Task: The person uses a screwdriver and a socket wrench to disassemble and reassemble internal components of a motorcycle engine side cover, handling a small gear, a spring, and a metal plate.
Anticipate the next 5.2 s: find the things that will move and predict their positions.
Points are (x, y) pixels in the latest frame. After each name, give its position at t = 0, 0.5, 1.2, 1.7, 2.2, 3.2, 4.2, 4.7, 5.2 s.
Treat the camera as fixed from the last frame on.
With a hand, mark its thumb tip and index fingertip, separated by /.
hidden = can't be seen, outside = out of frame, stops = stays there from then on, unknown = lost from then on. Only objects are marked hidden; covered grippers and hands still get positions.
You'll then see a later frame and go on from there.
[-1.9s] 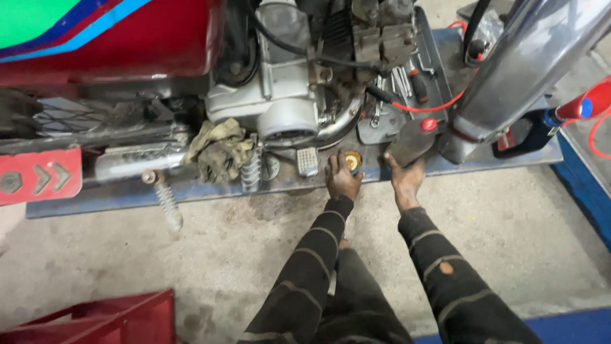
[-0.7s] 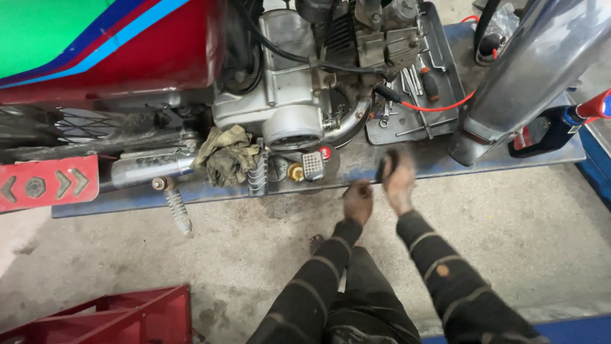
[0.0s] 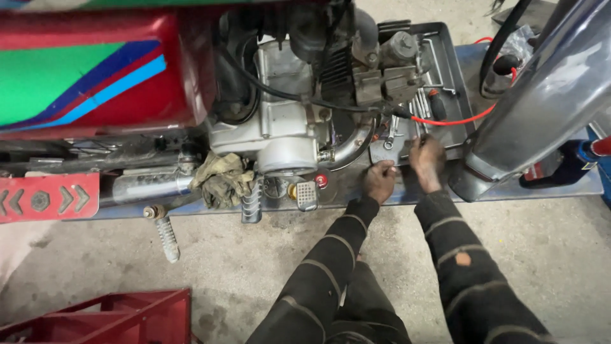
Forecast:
T-handle socket wrench: (418, 129) (421, 138) (411, 178) (378, 224) (298, 250) (293, 229) (388, 170) (391, 137) (391, 141)
left hand: (392, 168)/(393, 164) (404, 114)/(403, 124) (418, 156)/(424, 146) (387, 240)/(385, 232) (289, 274)/(304, 262) (262, 287)/(279, 278) (259, 184)/(242, 166) (263, 176)/(244, 162) (261, 179)/(236, 170)
right hand: (418, 134)/(418, 143) (424, 156)/(424, 159) (415, 199)/(406, 206) (403, 222)/(394, 214) (301, 308)/(287, 298) (277, 285)/(295, 276) (377, 209)/(378, 205) (380, 165)/(384, 159) (320, 163)/(314, 152)

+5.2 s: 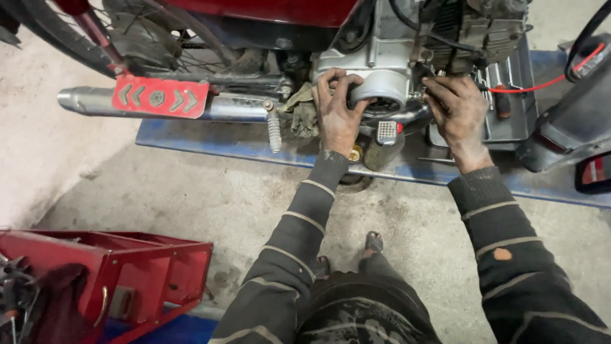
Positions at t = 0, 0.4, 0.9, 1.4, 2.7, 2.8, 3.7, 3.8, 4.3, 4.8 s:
black and orange screwdriver: hidden hidden hidden hidden (447, 122) (450, 131) (368, 160) (369, 155) (371, 150) (372, 146)
left hand: (373, 96)/(358, 82) (374, 95)/(356, 83) (375, 95)/(356, 82) (374, 103)/(360, 85) (428, 147)/(427, 149) (431, 147)/(429, 149) (377, 138)/(370, 122) (378, 136)/(367, 116) (380, 133)/(372, 111) (379, 129)/(372, 110)
right hand: (424, 95)/(423, 83) (425, 97)/(424, 89) (429, 94)/(426, 91) (421, 108)/(428, 93) (440, 120)/(441, 120) (437, 130)/(446, 130) (373, 168)/(362, 177) (376, 163)/(365, 176) (379, 158)/(365, 168) (380, 152)/(360, 148)

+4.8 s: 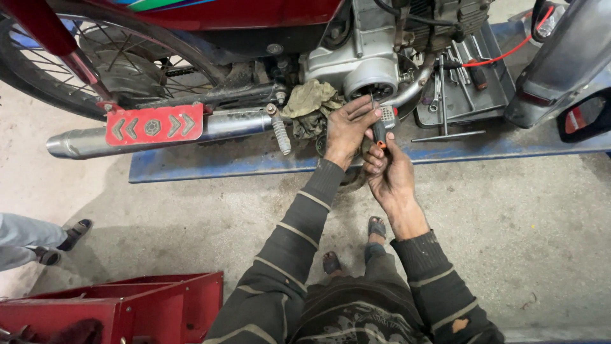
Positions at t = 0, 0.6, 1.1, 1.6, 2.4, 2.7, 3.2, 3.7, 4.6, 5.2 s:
black and orange screwdriver: (378, 129) (377, 129) (384, 138) (441, 89) (429, 83) (427, 84) (420, 85) (432, 76) (441, 78) (435, 77)
left hand: (382, 112)/(369, 96) (380, 110)/(369, 99) (367, 103)/(365, 94) (370, 91)/(353, 75) (370, 91)/(349, 79) (369, 91)/(349, 79) (368, 93)/(349, 79) (368, 90)/(350, 78) stops
right hand: (389, 132)/(368, 132) (375, 141)/(386, 139) (386, 149)/(384, 141) (419, 87)/(428, 74) (418, 81)/(411, 68) (416, 82)/(411, 70) (409, 85)/(407, 71) (409, 79)/(407, 65) (419, 68)/(411, 64) (409, 79)/(410, 67)

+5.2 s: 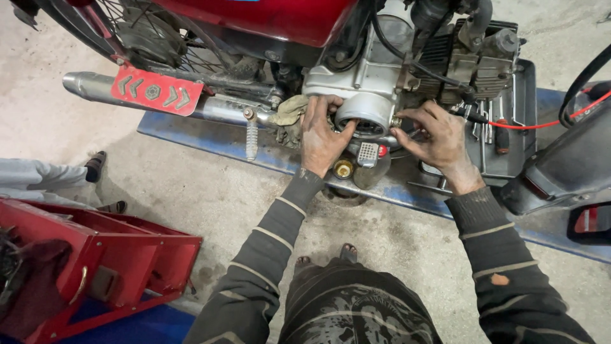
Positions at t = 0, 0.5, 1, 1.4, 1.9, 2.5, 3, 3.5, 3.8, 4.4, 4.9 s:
black and orange screwdriver: (420, 134) (419, 131) (422, 130) (419, 136) (428, 149) (430, 135) (420, 149) (431, 150) (400, 174) (380, 176) (384, 185)
dirty olive rag: (289, 119) (289, 119) (289, 119) (289, 119) (289, 119) (289, 119) (289, 119) (289, 119) (303, 124) (315, 160) (327, 170)
left hand: (353, 124)/(339, 105) (354, 125)/(340, 104) (354, 126)/(340, 105) (355, 126)/(340, 105) (354, 127)/(340, 106) (354, 126)/(339, 105) (356, 126)/(340, 105) (357, 126)/(343, 104) (304, 133)/(296, 116) (300, 143)/(297, 140) (319, 154)/(319, 153)
right hand: (394, 127)/(398, 116) (396, 126)/(398, 115) (396, 126)/(401, 112) (399, 127)/(400, 117) (402, 141)/(409, 125) (398, 131)/(420, 107) (400, 146)/(400, 112) (408, 139)/(407, 122) (372, 162)/(379, 136) (368, 162)/(382, 130) (368, 176)/(374, 153)

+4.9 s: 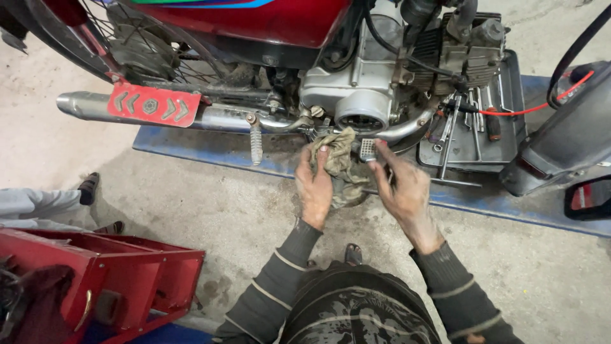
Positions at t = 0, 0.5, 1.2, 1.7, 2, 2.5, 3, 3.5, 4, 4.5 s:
black and orange screwdriver: (389, 177) (374, 202) (461, 184) (421, 182) (408, 176) (365, 102) (386, 82) (395, 73) (391, 104) (387, 115)
dirty olive rag: (336, 164) (314, 129) (446, 156) (454, 148) stops
left hand: (323, 151)/(322, 151) (296, 118)/(276, 104) (429, 165)/(425, 148) (420, 191)/(418, 175) (416, 187)/(406, 169) (367, 108)/(361, 88) (391, 82)/(386, 64) (408, 70)/(390, 60) (405, 102)/(388, 97) (404, 124)/(376, 130)
right hand: (372, 169)/(376, 146) (368, 184)/(357, 197) (459, 183)/(461, 178) (427, 176)/(431, 176) (421, 161)/(419, 160) (423, 128)/(409, 123) (425, 123)/(410, 121) (422, 121)/(408, 119) (388, 136)/(400, 116) (397, 123)/(400, 123)

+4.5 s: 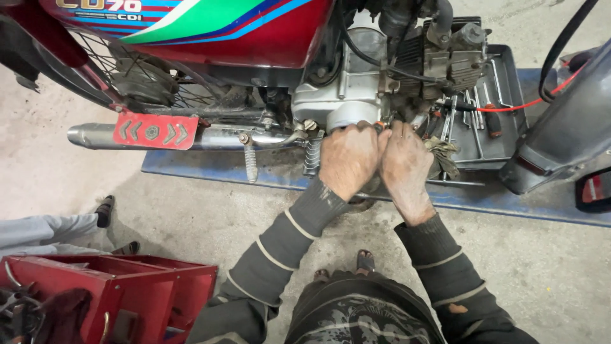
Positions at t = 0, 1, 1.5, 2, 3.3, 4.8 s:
black and orange screwdriver: (374, 126) (371, 138) (364, 151) (386, 179) (380, 218) (337, 206)
dirty olive rag: (441, 157) (441, 157) (441, 157) (437, 158) (441, 127) (441, 127)
left hand: (391, 134)/(366, 141) (382, 149)/(360, 144) (373, 161)/(352, 165) (390, 191)/(368, 181) (385, 223)/(380, 222) (318, 163)/(324, 164)
right hand: (388, 132)/(390, 132) (382, 149)/(385, 129) (378, 139)/(388, 134) (420, 159)/(428, 154) (381, 201)/(387, 202) (327, 204)/(328, 204)

